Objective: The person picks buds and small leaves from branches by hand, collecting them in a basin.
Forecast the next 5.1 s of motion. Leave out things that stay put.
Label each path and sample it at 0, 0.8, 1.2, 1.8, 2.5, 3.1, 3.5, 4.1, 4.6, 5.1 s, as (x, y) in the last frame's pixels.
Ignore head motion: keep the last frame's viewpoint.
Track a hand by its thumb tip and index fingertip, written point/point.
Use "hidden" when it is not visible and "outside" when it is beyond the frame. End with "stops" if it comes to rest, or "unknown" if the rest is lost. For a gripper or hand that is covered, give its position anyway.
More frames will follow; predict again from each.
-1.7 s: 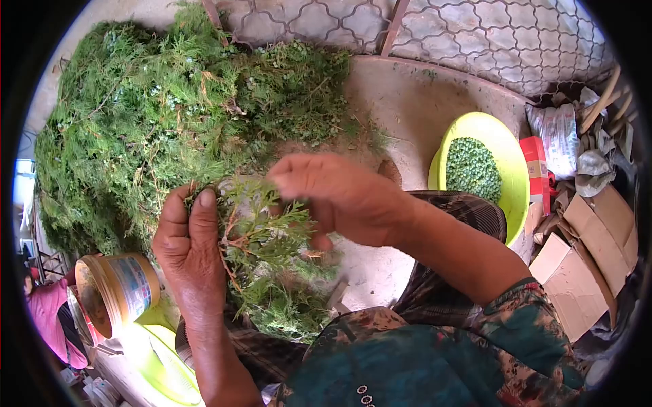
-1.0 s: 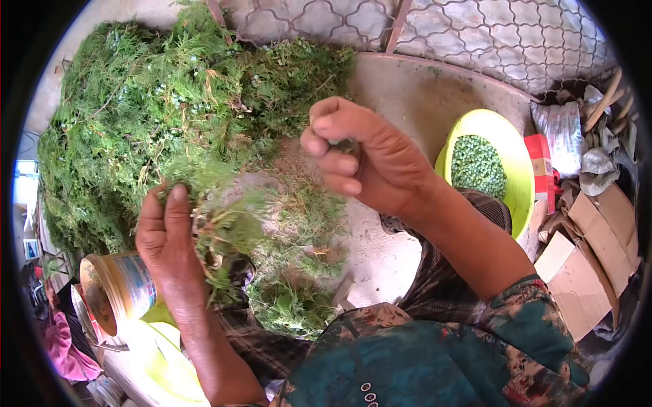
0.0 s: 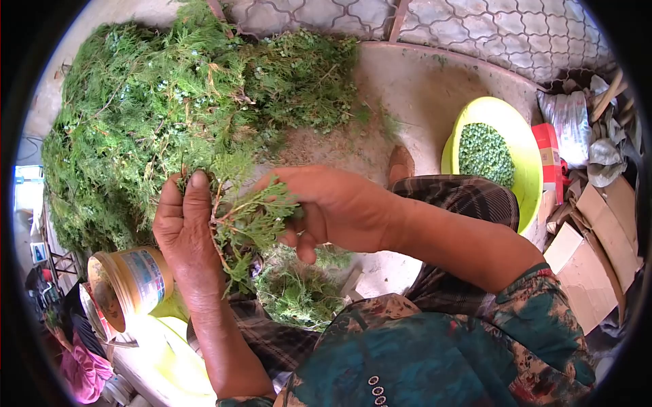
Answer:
leafy cypress sprig: (239, 219) (197, 228) (227, 217) (194, 215) (233, 214) (241, 205) (240, 208) (198, 221) (197, 217) (208, 234)
handful of green cypress buds: (296, 213) (310, 220) (283, 198) (288, 192) (265, 220) hidden hidden (274, 290) (274, 178) (251, 196)
left hand: (198, 177)/(200, 167) (171, 185)/(176, 174) (197, 170)/(202, 167) (165, 175)/(178, 168) (192, 171)/(204, 170) (203, 168)/(212, 183) (193, 167)/(205, 178) (176, 174)/(183, 161) (193, 180)/(211, 160) (201, 180)/(215, 166)
right hand: (276, 188)/(261, 204) (305, 195)/(297, 228) (260, 225)/(258, 223) (277, 168)/(270, 200) (242, 228)/(232, 190) (250, 226)/(231, 199) (254, 233)/(224, 184) (243, 285)/(240, 292) (238, 197)/(242, 185) (231, 207)/(225, 186)

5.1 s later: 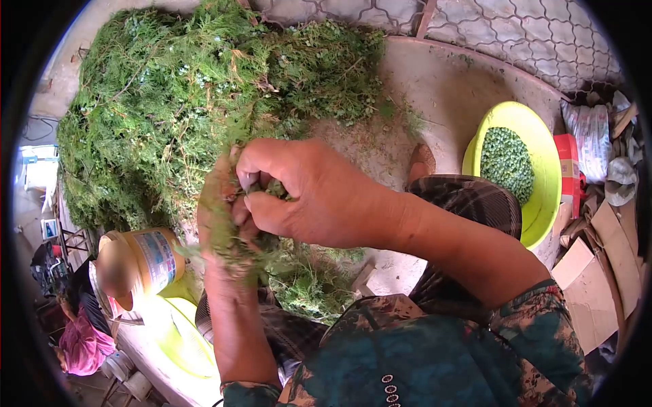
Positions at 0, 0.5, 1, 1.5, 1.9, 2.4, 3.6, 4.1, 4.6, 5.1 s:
leafy cypress sprig: (226, 224) (195, 214) (215, 217) (215, 216) (218, 219) (204, 226) (164, 269) hidden hidden hidden
handful of green cypress buds: (273, 188) (303, 197) (279, 179) (287, 187) hidden hidden hidden hidden hidden hidden
left hand: (222, 169)/(237, 155) (196, 181)/(226, 150) (209, 188)/(234, 161) (202, 189)/(229, 178) (207, 194)/(239, 173) (192, 178)/(218, 156) (146, 264)/(152, 260) (253, 321)/(254, 323) (197, 236)/(199, 238) (334, 112)/(337, 97)
right hand: (252, 199)/(246, 177) (277, 174)/(277, 171) (245, 201)/(239, 205) (259, 207)/(257, 214) (254, 200)/(237, 216) (282, 213)/(291, 220) (514, 149)/(511, 146) (504, 184)/(506, 179) (496, 134)/(484, 110) (414, 245)/(408, 235)

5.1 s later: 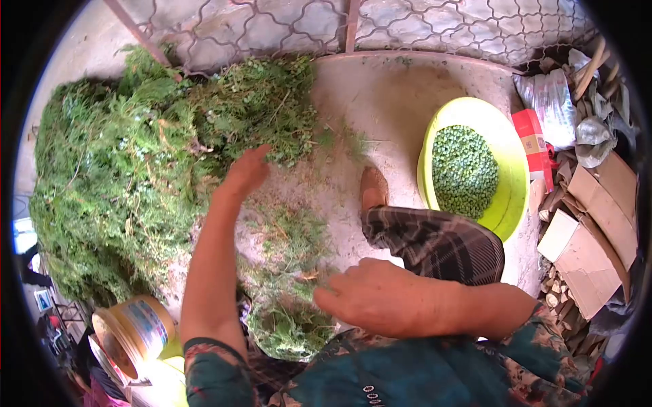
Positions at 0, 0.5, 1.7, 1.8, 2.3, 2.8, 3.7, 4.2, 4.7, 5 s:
cypress branch with woody stem and cones: hidden hidden (177, 139) (148, 177) (150, 240) (147, 237) (140, 242) (139, 238) (103, 277) (176, 271)
handful of green cypress buds: hidden hidden hidden hidden hidden hidden hidden (180, 262) (185, 241) (187, 241)
left hand: (264, 165)/(265, 147) (277, 153)/(275, 143) (110, 128)/(125, 125) (101, 143)/(119, 138) (135, 216)/(134, 212) (115, 223)/(118, 219) (107, 232)/(113, 228) (97, 236)/(106, 230) (112, 239)/(111, 236) (195, 247)/(187, 216)
right hand: (347, 318)/(339, 308) (385, 272)/(377, 256) (271, 253)/(278, 236) (210, 213)/(217, 194) (172, 252)/(166, 236) (142, 249)/(134, 240) (152, 247)/(162, 252) (163, 226)/(162, 256) (182, 196)/(161, 226) (188, 200)/(175, 223)

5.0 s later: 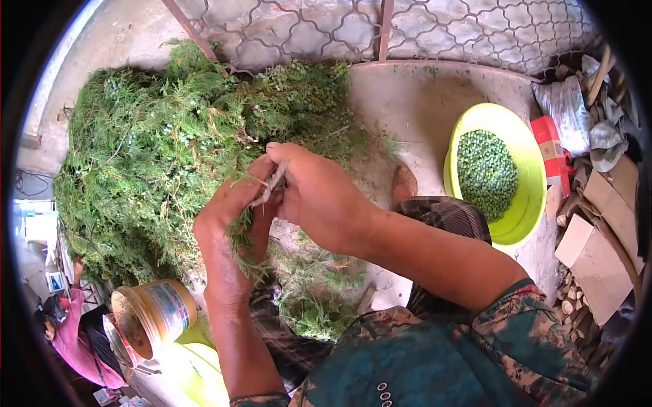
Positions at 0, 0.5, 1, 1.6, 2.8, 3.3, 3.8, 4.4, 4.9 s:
cypress branch with woody stem and cones: (250, 214) (228, 220) (213, 215) (219, 212) (218, 209) (208, 203) (231, 205) (221, 224) (231, 192)
handful of green cypress buds: (270, 184) (277, 182) (285, 179) hidden hidden hidden hidden hidden hidden
left hand: (270, 196)/(269, 167) (253, 182)/(247, 183) (191, 172)/(201, 182) (189, 172)/(209, 175) (201, 181)/(196, 186) (182, 184)/(188, 183) (178, 182)/(188, 181) (176, 191)/(183, 186) (171, 192)/(181, 188)
right hand: (276, 152)/(256, 173) (256, 162)/(243, 182) (270, 143)/(262, 168) (237, 214)/(242, 200) (240, 213)/(240, 202) (229, 186)/(233, 187) (236, 177)/(246, 183) (232, 217)/(221, 197) (275, 137)/(279, 128)

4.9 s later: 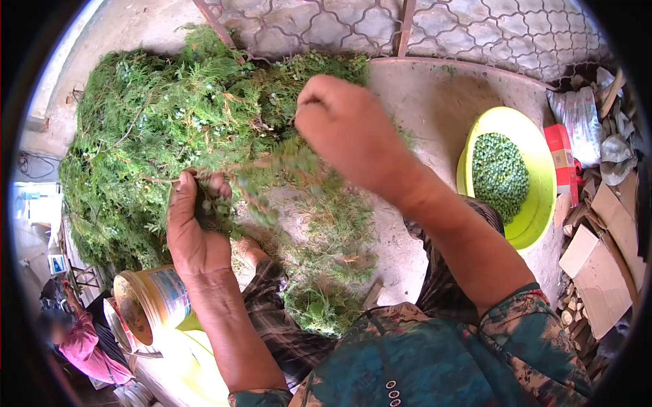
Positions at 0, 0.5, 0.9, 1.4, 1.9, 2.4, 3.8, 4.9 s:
cypress branch with woody stem and cones: (250, 178) (230, 175) (232, 185) (231, 175) (230, 181) (228, 181) (251, 181) (221, 191)
handful of green cypress buds: hidden hidden (282, 182) (285, 187) (287, 192) (257, 194) hidden (278, 199)
left hand: (186, 176)/(197, 172) (203, 176)/(213, 163) (200, 180)/(213, 165) (205, 182)/(218, 167) (191, 183)/(204, 167) (190, 182)/(201, 167) (277, 174)/(276, 165) (170, 181)/(185, 170)
right hand: (303, 123)/(307, 115) (241, 196)/(246, 181) (252, 166)/(252, 174) (250, 204)/(250, 201) (259, 173)/(265, 192) (242, 193)/(245, 194) (274, 143)/(278, 153) (264, 208)/(272, 196)

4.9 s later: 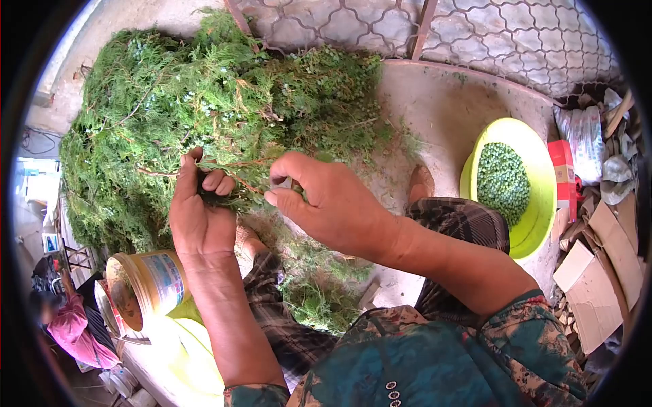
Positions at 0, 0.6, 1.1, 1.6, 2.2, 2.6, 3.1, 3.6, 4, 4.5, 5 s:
cypress branch with woody stem and cones: (234, 173) (233, 167) (235, 165) (245, 165) (242, 165) (230, 158) (236, 170) (223, 166) (221, 175) (184, 184) (185, 171)
handful of green cypress buds: (294, 186) (279, 191) (266, 195) (285, 212) (279, 196) (288, 214) (267, 226) (265, 248) (255, 243) (243, 238) (249, 247)
left hand: (180, 159)/(197, 149) (179, 168)/(191, 154) (185, 171)/(194, 157) (189, 167)/(196, 153) (179, 170)/(189, 157) (174, 172)/(182, 159) (180, 173)/(188, 158) (163, 175)/(171, 159) (177, 170)/(191, 155) (153, 184)/(164, 167) (142, 203)/(148, 184)
right hand: (280, 193)/(288, 183) (250, 199)/(253, 177) (245, 196)/(246, 186) (262, 177)/(265, 195) (248, 204)/(249, 191) (270, 200)/(260, 205) (248, 208)/(239, 204) (245, 232)/(245, 251) (227, 213)/(234, 216) (220, 214)/(224, 222) (218, 212)/(239, 233)

